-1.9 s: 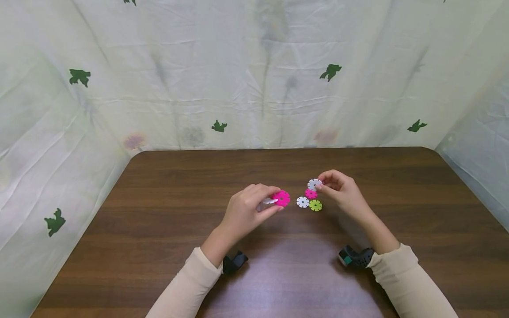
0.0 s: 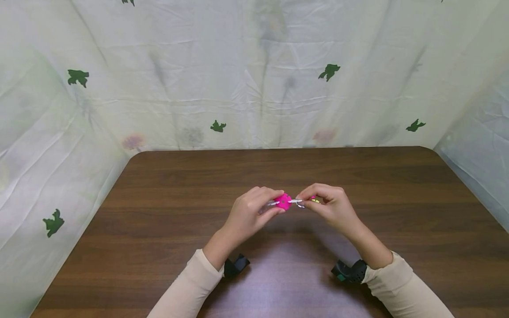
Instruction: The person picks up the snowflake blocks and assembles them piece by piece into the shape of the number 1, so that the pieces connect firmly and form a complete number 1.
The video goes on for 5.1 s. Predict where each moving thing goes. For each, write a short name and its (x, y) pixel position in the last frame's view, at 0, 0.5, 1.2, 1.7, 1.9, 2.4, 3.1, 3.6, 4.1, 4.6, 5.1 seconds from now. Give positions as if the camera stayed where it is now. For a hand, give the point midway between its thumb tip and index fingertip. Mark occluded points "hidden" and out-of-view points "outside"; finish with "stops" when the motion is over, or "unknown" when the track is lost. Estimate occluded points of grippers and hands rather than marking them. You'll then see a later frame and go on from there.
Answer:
pink and white snowflake block chain: (279, 202) (279, 203) (280, 203) (277, 207) (276, 208) (270, 201) (268, 200) (269, 201) (271, 202) (273, 204) (274, 207)
white snowflake block: (295, 201) (294, 202) (296, 201) (290, 205) (288, 205) (281, 198) (279, 197) (280, 197) (283, 199) (284, 202) (286, 204)
yellow snowflake block: (315, 201) (315, 201) (315, 201) (315, 201) (315, 201) (315, 201) (315, 205) (316, 203) (313, 193) (303, 198) (299, 204)
right hand: (292, 203) (291, 204) (292, 202) (286, 204) (285, 206) (301, 193) (306, 204) (306, 200) (305, 194) (297, 201) (292, 205)

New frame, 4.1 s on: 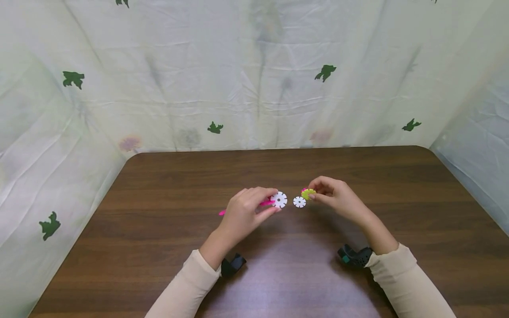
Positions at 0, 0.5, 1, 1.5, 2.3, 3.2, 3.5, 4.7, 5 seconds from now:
pink and white snowflake block chain: (267, 203) (269, 205) (271, 208) (269, 208) (270, 210) (261, 208) (256, 204) stops
white snowflake block: (279, 200) (281, 203) (282, 205) (282, 204) (279, 205) (269, 204) (264, 199) stops
yellow snowflake block: (309, 194) (298, 200) (295, 205) (292, 204) (290, 204) (280, 202) (273, 196) stops
right hand: (301, 194) (293, 202) (288, 206) (287, 205) (285, 203) (288, 196) (293, 194) (293, 201) (295, 197)

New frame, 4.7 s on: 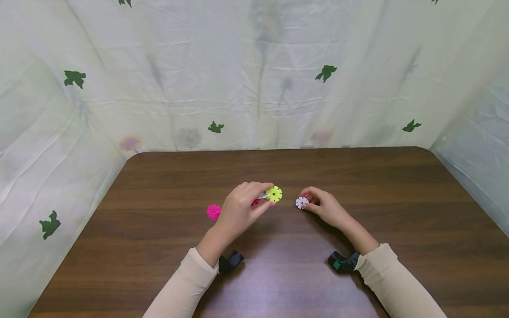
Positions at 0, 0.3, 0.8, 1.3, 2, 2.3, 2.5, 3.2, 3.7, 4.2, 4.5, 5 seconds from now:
pink and white snowflake block chain: (255, 202) (256, 203) (258, 206) (260, 207) (261, 210) (260, 210) (261, 211) (226, 214) (226, 215) (221, 213) stops
white snowflake block: (263, 197) (264, 198) (266, 200) (268, 202) (269, 205) (269, 205) (270, 206) hidden hidden hidden hidden hidden
yellow snowflake block: (274, 194) (275, 195) (277, 198) (279, 200) (280, 202) (280, 203) (281, 204) (277, 204) (275, 206) (271, 202) stops
white snowflake block: (302, 202) (302, 197) (298, 195) (294, 198) (291, 202) (292, 201) (292, 201) (288, 203) (286, 205) (282, 201) stops
left hand: (266, 195) (266, 196) (269, 199) (270, 202) (273, 204) (274, 203) (274, 204) (277, 204) (277, 205) (273, 202) unknown
right hand: (293, 201) (295, 196) (293, 196) (289, 200) (287, 205) (287, 203) (287, 203) (283, 202) (280, 203) (296, 187) (300, 188) (299, 194)

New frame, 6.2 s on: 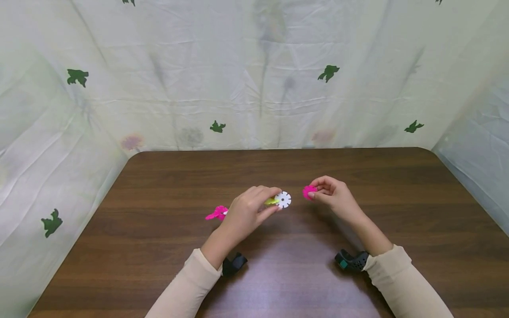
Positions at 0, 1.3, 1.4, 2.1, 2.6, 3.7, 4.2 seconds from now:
pink and white snowflake block chain: hidden (225, 216) (226, 217) (262, 240) (272, 243) (295, 243) (295, 245)
white snowflake block: hidden hidden hidden (277, 215) (285, 217) (297, 213) (293, 216)
yellow snowflake block: hidden (273, 205) (273, 204) (284, 207) (291, 208) (297, 202) (292, 204)
white snowflake block: hidden (285, 202) (285, 201) (292, 199) (296, 197) (297, 190) (292, 194)
pink snowflake block: (310, 193) (297, 200) (297, 198) (300, 191) (302, 188) (298, 180) (291, 184)
right hand: (302, 191) (292, 202) (292, 200) (295, 190) (292, 188) (292, 184) (286, 191)

